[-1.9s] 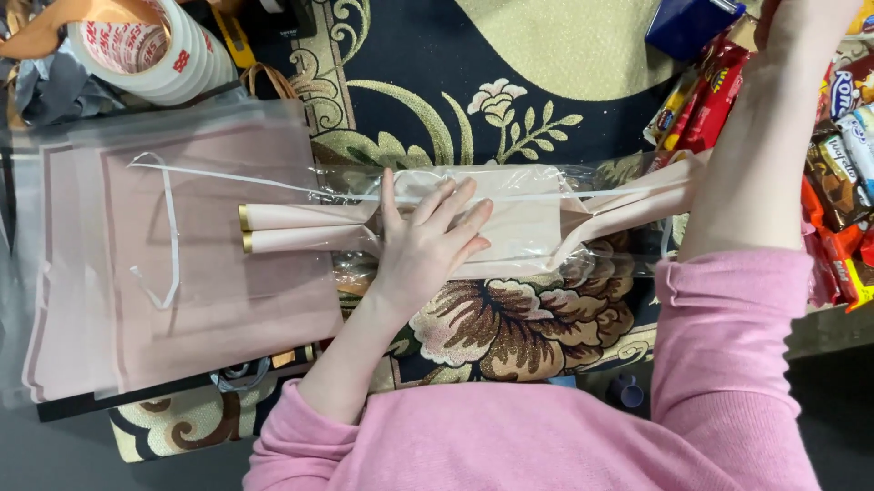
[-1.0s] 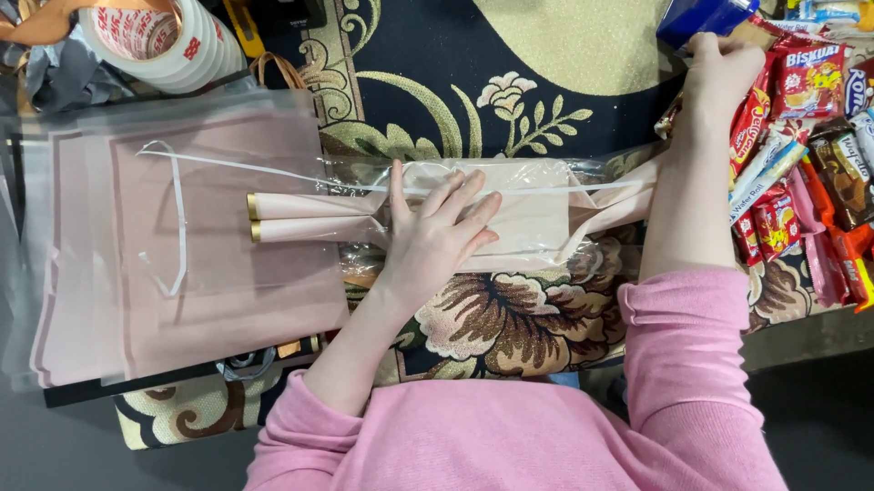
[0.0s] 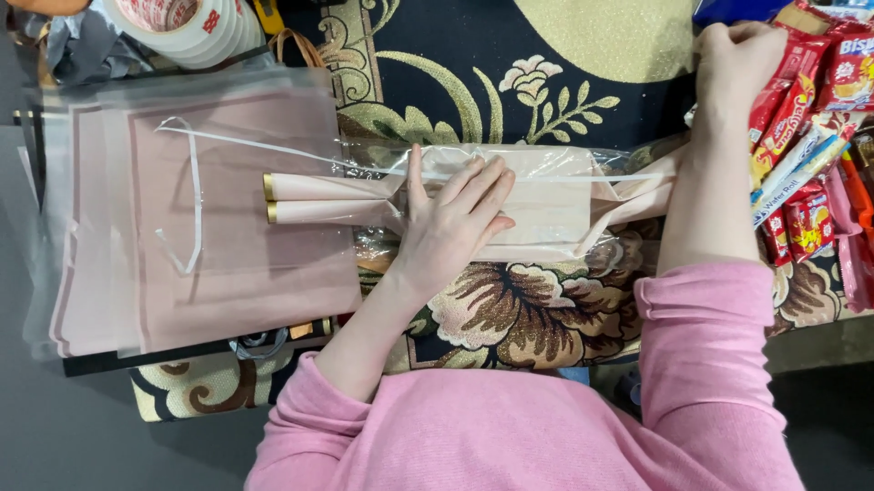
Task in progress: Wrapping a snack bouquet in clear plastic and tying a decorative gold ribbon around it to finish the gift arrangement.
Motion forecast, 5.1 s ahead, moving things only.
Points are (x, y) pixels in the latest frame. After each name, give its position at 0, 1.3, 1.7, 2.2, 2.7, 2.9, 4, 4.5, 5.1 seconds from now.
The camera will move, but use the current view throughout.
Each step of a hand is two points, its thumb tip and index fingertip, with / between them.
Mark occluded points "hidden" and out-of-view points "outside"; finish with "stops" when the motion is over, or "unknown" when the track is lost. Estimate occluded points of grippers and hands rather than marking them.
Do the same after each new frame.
left hand: (510, 218)/(509, 172) (490, 202)/(509, 174) (493, 206)/(507, 175) (498, 208)/(507, 173) (504, 207)/(510, 173) (501, 202)/(511, 174) (423, 188)/(421, 172) (421, 202)/(413, 211) (422, 209)/(414, 216)
right hand: (709, 38)/(710, 44) (511, 204)/(515, 204) (524, 217)/(529, 194) (528, 221)/(524, 208) (523, 222)/(514, 216) (513, 226)/(506, 223) (484, 243)/(503, 182) (670, 105)/(652, 89) outside

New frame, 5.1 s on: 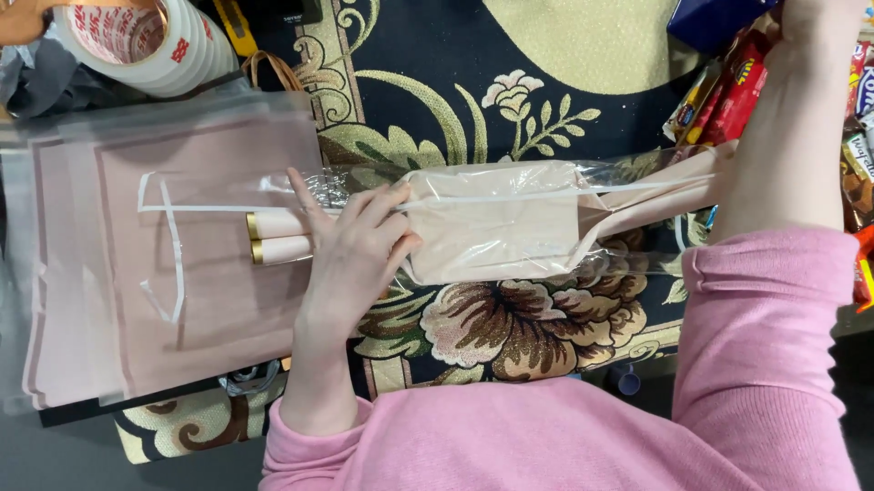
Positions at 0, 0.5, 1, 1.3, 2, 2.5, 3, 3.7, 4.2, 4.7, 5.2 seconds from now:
snack bouquet in pink paper and clear plastic: (492, 222) (494, 221) (494, 224) (492, 225) (481, 223) stops
left hand: (418, 234)/(409, 241) (421, 232)/(412, 235) (421, 235)/(412, 238) (421, 234)/(411, 237) (398, 214)/(415, 199) (398, 221)/(417, 194) (404, 233)/(428, 182) (411, 225)/(424, 207) (409, 220)/(422, 203) (425, 233)/(424, 204) (426, 231)/(424, 205)
right hand: outside (708, 53)/(718, 76) (699, 52)/(703, 68) (707, 49)/(717, 60) (619, 96)/(613, 105) (454, 245)/(449, 241) (453, 233)/(447, 230) (482, 246)/(461, 240) (475, 258)/(466, 230) (457, 247)/(466, 246) (463, 243)/(479, 222)

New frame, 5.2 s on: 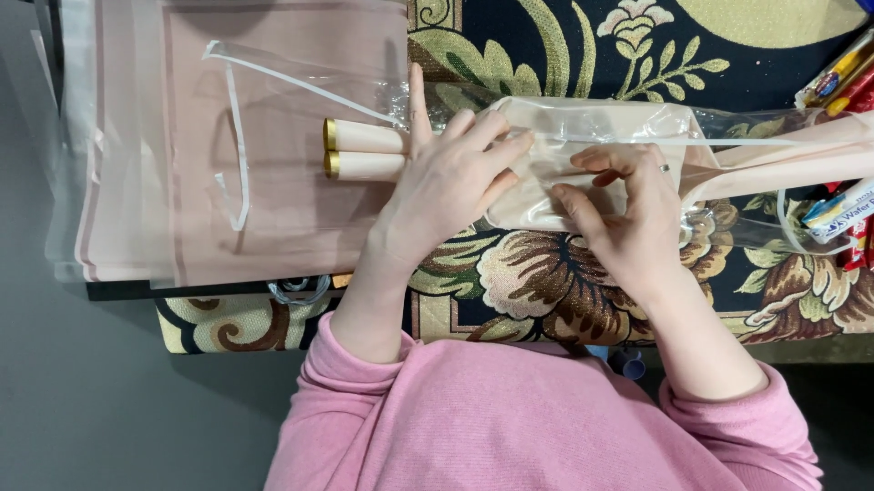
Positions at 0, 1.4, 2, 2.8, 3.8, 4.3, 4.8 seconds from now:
left hand: (522, 170)/(527, 140) (521, 168)/(528, 137) (518, 162)/(528, 139) (620, 182)/(628, 138) (658, 208)/(656, 150) (638, 206)/(665, 149) (635, 200)/(661, 149)
right hand: (560, 190)/(590, 168) (590, 151)/(584, 134) (538, 202)/(544, 192) (670, 207)/(697, 192) (782, 124)/(796, 131) unknown

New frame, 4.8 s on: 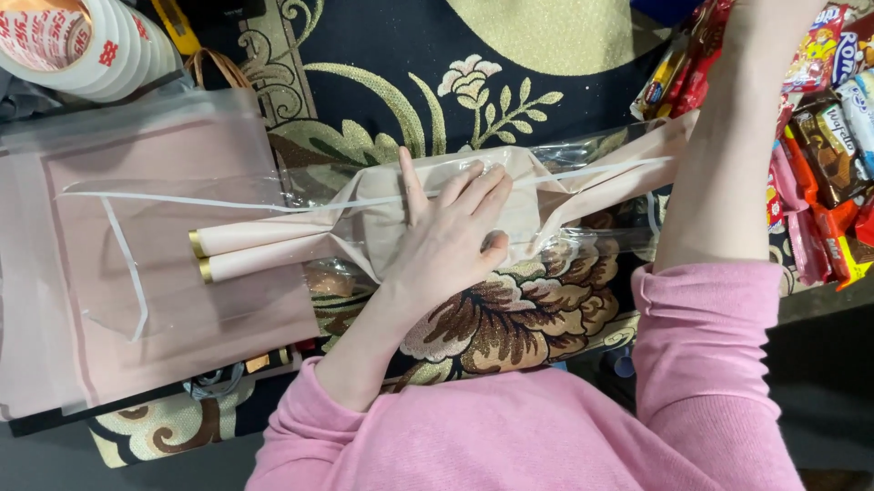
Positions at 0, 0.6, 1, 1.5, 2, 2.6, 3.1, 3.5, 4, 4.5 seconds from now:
right hand: outside/(722, 4) (662, 27)/(660, 34) (676, 12)/(669, 44) (528, 202)/(531, 213) (509, 216)/(517, 219) (540, 213)/(533, 222) (531, 242)/(532, 220) (534, 234)/(543, 231) (515, 219)/(525, 220) (519, 214)/(522, 216)

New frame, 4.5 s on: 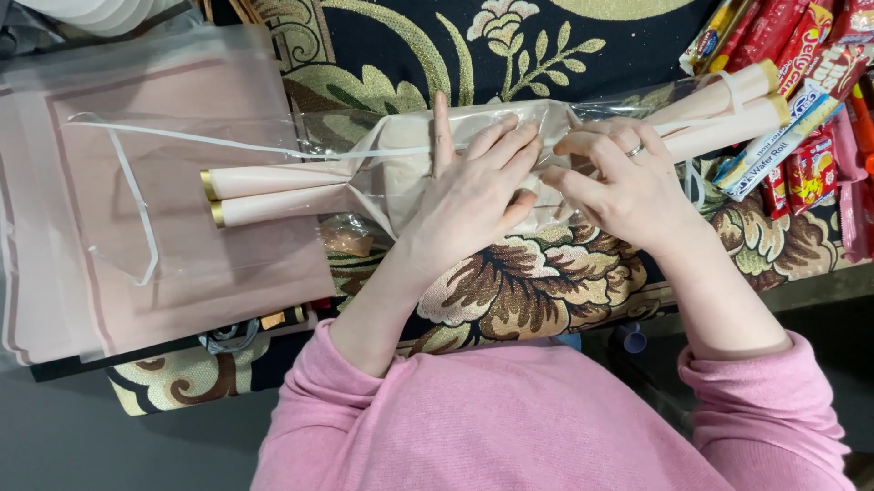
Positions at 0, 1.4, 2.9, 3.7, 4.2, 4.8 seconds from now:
snack bouquet in pink paper and clear plastic: (475, 169) (480, 173) (578, 96) (581, 99) (578, 86) (571, 54)
left hand: (534, 191)/(537, 138) (523, 204)/(536, 187) (507, 74)/(515, 35) (563, 21)/outside (446, 233)/(449, 230) (421, 278)/(370, 235)
right hand: (551, 169)/(554, 171) (540, 206)/(553, 109) (661, 132)/(653, 81) (671, 39)/outside (642, 60)/(687, 25) (649, 10)/(645, 15)

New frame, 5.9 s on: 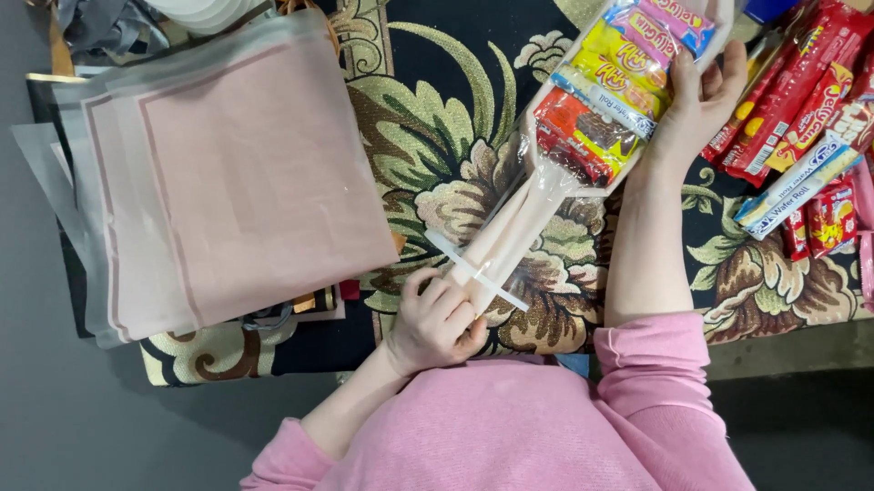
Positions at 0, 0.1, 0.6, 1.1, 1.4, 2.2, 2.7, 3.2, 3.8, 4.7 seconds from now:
gold satin ribbon: (397, 243) (397, 243) (397, 243) (397, 243) (397, 243) (354, 251) (461, 264) (575, 168) (546, 149) (552, 139)
stack of translucent pink wrapping sheets: (221, 180) (221, 180) (198, 181) (184, 202) (182, 191) (177, 189) (209, 193) stops
left hand: (480, 311)/(460, 323) (471, 316)/(449, 332) (383, 244)/(385, 216) (346, 259)/(350, 255) (357, 274)/(353, 254) (332, 248)/(336, 221) (414, 245)/(430, 214) (479, 186)/(467, 193) (425, 140)/(442, 140) (520, 141)/(512, 115)
right hand: (684, 58)/(732, 42) (684, 57)/(729, 40) (699, 51)/(723, 41) (699, 53)/(720, 39) (700, 51)/(754, 35) (388, 282)/(389, 277) (645, 330)/(615, 352) (759, 174)/(766, 137) (744, 175)/(728, 182) (561, 145)/(577, 128)

